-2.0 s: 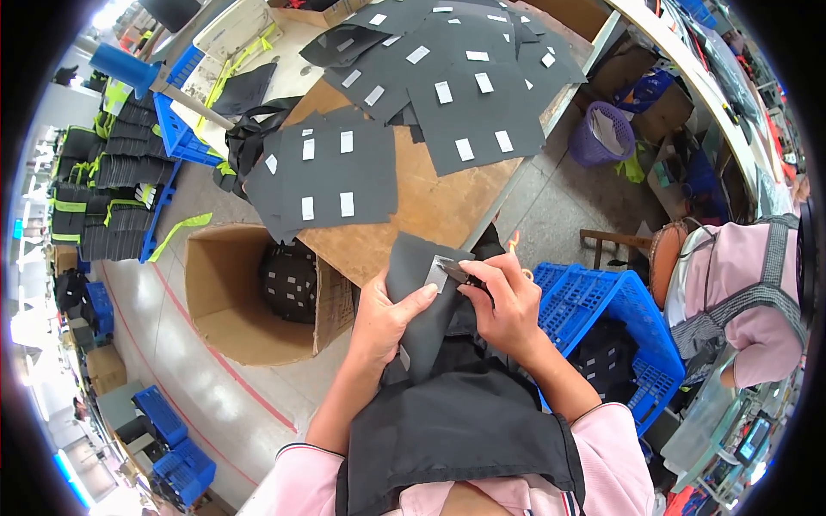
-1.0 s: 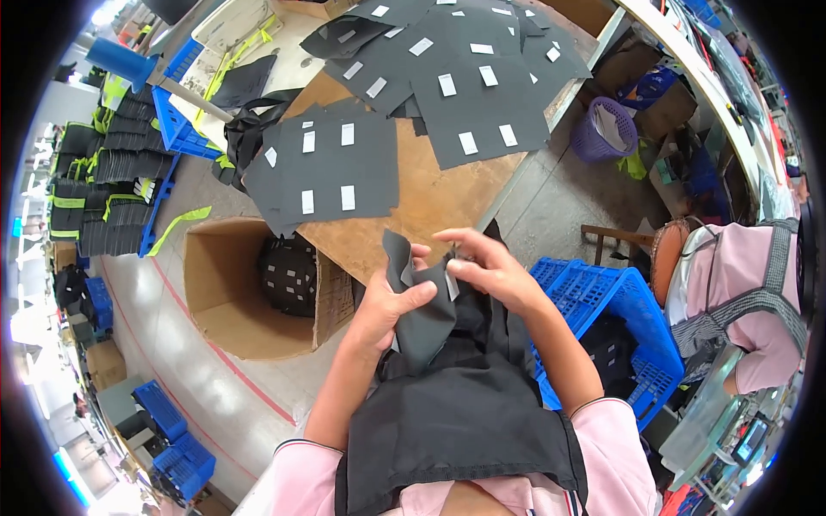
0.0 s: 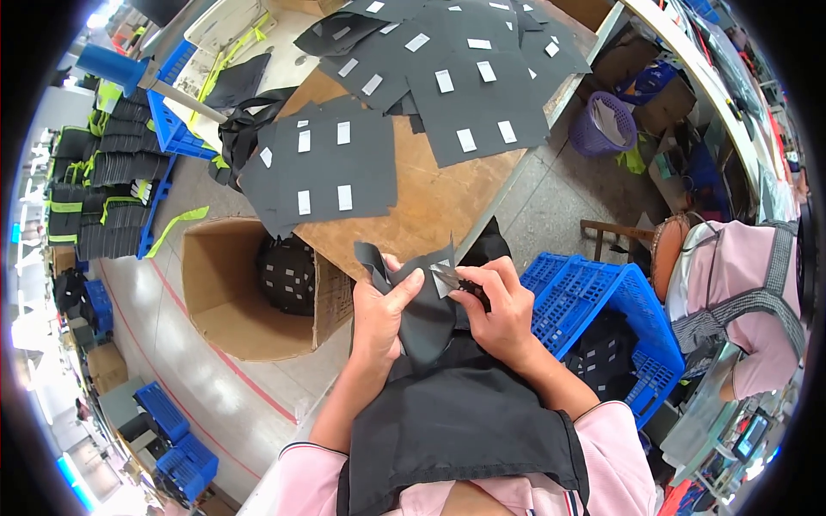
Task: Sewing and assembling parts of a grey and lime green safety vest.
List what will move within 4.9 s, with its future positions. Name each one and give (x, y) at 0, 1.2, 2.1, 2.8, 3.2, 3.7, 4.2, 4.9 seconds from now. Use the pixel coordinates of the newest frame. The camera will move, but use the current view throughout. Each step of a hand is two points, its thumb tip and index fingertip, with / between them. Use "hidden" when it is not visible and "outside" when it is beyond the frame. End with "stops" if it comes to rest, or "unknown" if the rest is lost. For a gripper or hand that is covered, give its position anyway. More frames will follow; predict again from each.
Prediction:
thread snips with orange cord: (462, 285) (466, 286) (461, 284) (479, 277) (479, 271) (479, 284) (474, 282) (507, 211)
grey fabric panel with silver tabs: (422, 304) (434, 295) (434, 300) (434, 297) (443, 305) (437, 304) (436, 308) (350, 221)
left hand: (419, 273)/(397, 267) (422, 268)/(400, 270) (420, 270)/(401, 272) (417, 267)/(397, 267) (437, 280)/(416, 274) (430, 271)/(411, 262) (431, 273)/(411, 258) (337, 186)/(317, 165)
right hand: (457, 290)/(464, 270) (451, 294)/(467, 273) (447, 295)/(458, 274) (462, 283)/(475, 251) (458, 262)/(461, 265) (472, 296)/(478, 269) (474, 290)/(476, 271) (491, 218)/(501, 191)

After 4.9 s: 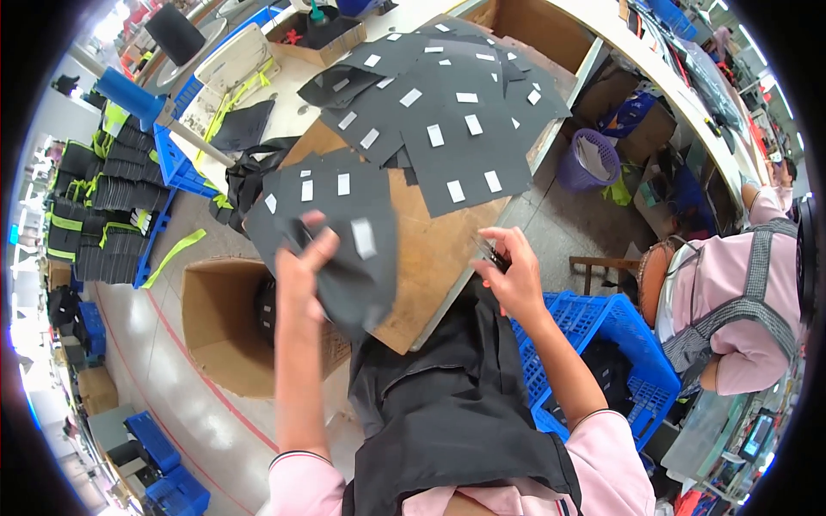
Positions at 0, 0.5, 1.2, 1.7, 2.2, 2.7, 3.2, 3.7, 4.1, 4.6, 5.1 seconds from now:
thread snips with orange cord: (492, 255) (467, 198) (446, 275) (451, 303) (457, 309) (459, 312) (459, 310) (458, 311) (478, 291) (465, 289) (452, 305)
grey fabric panel with silver tabs: (348, 268) (311, 229) stops
grey fabric panel with silver tabs: (465, 157) (463, 160) (433, 326) (417, 344) (415, 346) (412, 345) (415, 348) (419, 348) stops
left hand: (337, 237)/(318, 215) (395, 252)/(376, 229) (408, 283)/(410, 276) (413, 294)/(419, 294) (410, 298)/(416, 299) (411, 299)/(417, 301) (416, 304)/(421, 302) (422, 306)/(426, 306) (417, 307)/(421, 309) (423, 316)/(426, 300) (425, 313)/(426, 304)
right hand: (477, 263)/(485, 237) (472, 204)/(464, 192) (435, 287)/(442, 257) (450, 311)/(450, 292) (451, 316)/(451, 297) (455, 319)/(455, 300) (460, 321)/(457, 300) (463, 319)/(459, 304) (474, 301)/(474, 283) (443, 302)/(450, 292) (458, 312)/(453, 295)

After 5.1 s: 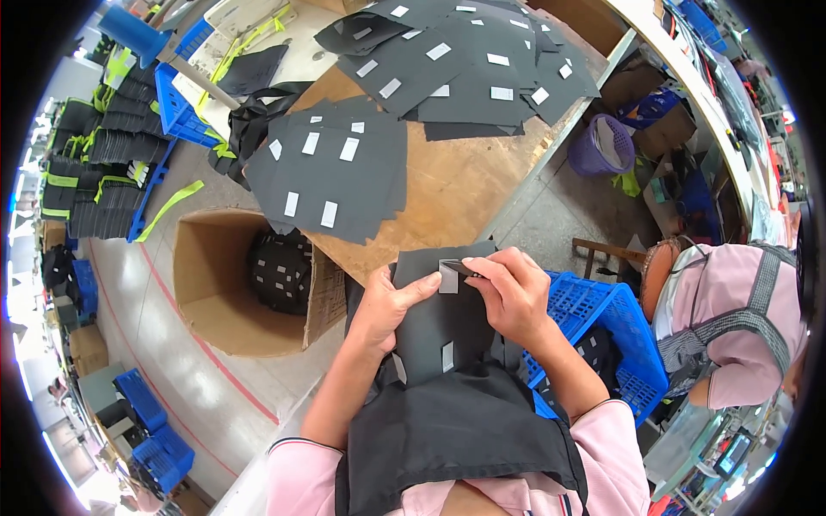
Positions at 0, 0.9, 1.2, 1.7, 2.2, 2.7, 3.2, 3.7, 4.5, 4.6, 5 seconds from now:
thread snips with orange cord: (469, 271) (476, 274) (483, 273) (496, 278) (522, 243) (509, 227) (484, 273) (512, 269) (499, 293) (489, 295) (494, 290)
grey fabric panel with silver tabs: (439, 313) (441, 319) (444, 319) (441, 318) (429, 238) (452, 309) (461, 307) stops
left hand: (440, 276)/(439, 267) (442, 279)/(440, 271) (444, 280)/(442, 271) (434, 275)/(436, 266) (363, 256)/(346, 231) (451, 284)/(444, 261) (447, 276)/(441, 256) (442, 275)/(437, 260) (450, 275)/(446, 262) (456, 280)/(452, 264) (452, 284)/(451, 261)
right hand: (473, 279)/(472, 260) (483, 283)/(481, 265) (483, 281)/(481, 263) (487, 283)/(493, 267) (498, 248)/(501, 252) (499, 233)/(509, 209) (481, 281)/(488, 261) (503, 273)/(517, 252) (497, 301)/(503, 278) (493, 303)/(497, 281) (497, 300)/(499, 283)

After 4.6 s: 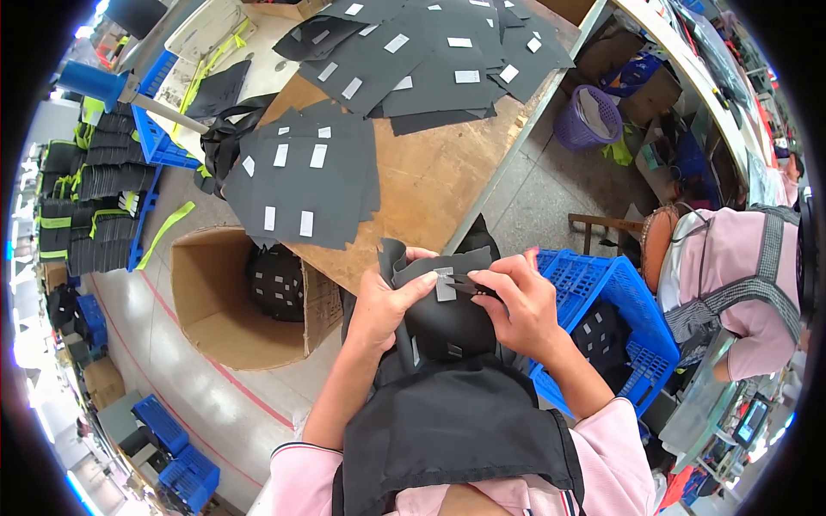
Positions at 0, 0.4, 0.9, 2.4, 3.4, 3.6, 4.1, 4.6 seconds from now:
thread snips with orange cord: (474, 288) (479, 282) (478, 158) (530, 213) (456, 281) (455, 274) (478, 256) (456, 274)
grey fabric panel with silver tabs: (443, 310) (443, 308) (328, 185) (312, 171) stops
grey fabric panel with silver tabs: (363, 58) (363, 58) (363, 58) (442, 289) (407, 312) stops
left hand: (437, 275)/(433, 259) (434, 280)/(431, 256) (279, 177)/(217, 165) (416, 271)/(421, 253) (416, 277)/(416, 250) (413, 276)/(415, 247) (410, 276)/(421, 259) (405, 274)/(418, 256)
right hand: (480, 295)/(479, 272) (483, 292)/(481, 275) (470, 161)/(472, 141) (505, 231)/(512, 225) (468, 290)/(463, 274) (463, 290)/(457, 276) (467, 277)/(456, 228) (462, 286)/(456, 253)

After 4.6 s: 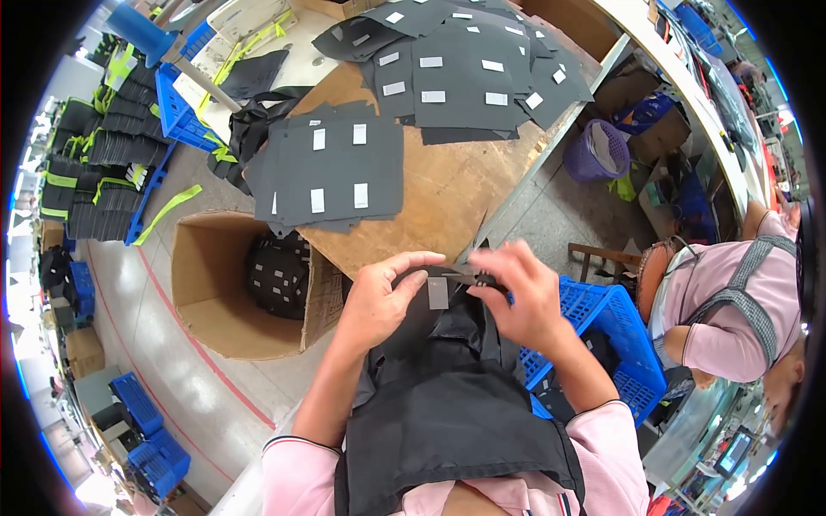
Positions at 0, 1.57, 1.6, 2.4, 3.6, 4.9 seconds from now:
thread snips with orange cord: (472, 277) (486, 262) (499, 257) (449, 262) (399, 227) (465, 157)
grey fabric panel with silver tabs: (426, 303) (422, 302) (417, 295) (466, 291) (330, 261) (407, 134)
left hand: (422, 274)/(435, 259) (411, 256)/(415, 250) (404, 250)/(407, 244) (434, 290)/(433, 243) (360, 232)/(375, 227) (421, 165)/(441, 145)
right hand: (475, 290)/(475, 257) (483, 266)/(487, 249) (486, 258)/(494, 241) (436, 274)/(446, 257) (405, 235)/(397, 216) (457, 152)/(480, 121)

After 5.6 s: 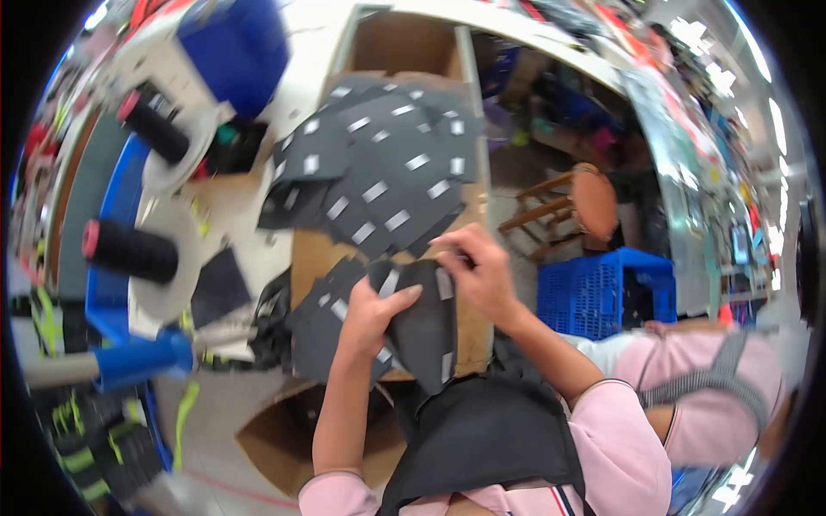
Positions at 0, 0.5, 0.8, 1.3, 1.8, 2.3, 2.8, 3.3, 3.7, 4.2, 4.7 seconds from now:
thread snips with orange cord: (457, 254) (437, 294) (424, 300) (433, 282) (480, 269) (468, 252) (416, 279) (405, 285) (403, 281) (401, 274) (421, 285)
grey fabric panel with silver tabs: (421, 319) (404, 338) (398, 344) (418, 324) (474, 314) (387, 342) (366, 324) (369, 341) (364, 327) (369, 315) (345, 442)
stack of grey fabric panels: (329, 325) (329, 325) (329, 325) (329, 325) (329, 325) (329, 325) (357, 314) (358, 324) (351, 313) (359, 300) (334, 438)
left hand: (419, 289)/(411, 267) (387, 316)/(378, 289) (381, 326)/(368, 299) (404, 320)/(387, 294) (457, 307)/(432, 287) (371, 339)/(343, 328) (350, 340)/(304, 364) (366, 346)/(351, 348) (357, 340)/(327, 349) (367, 331)/(350, 342) (351, 452)/(342, 457)
right hand: (446, 254)/(440, 241) (434, 305)/(433, 285) (426, 308)/(419, 293) (436, 287)/(432, 272) (480, 276)/(477, 260) (461, 266)/(456, 258) (409, 287)/(405, 291) (402, 295)/(399, 300) (400, 292)/(399, 298) (399, 287)/(398, 293) (422, 297)/(420, 303)

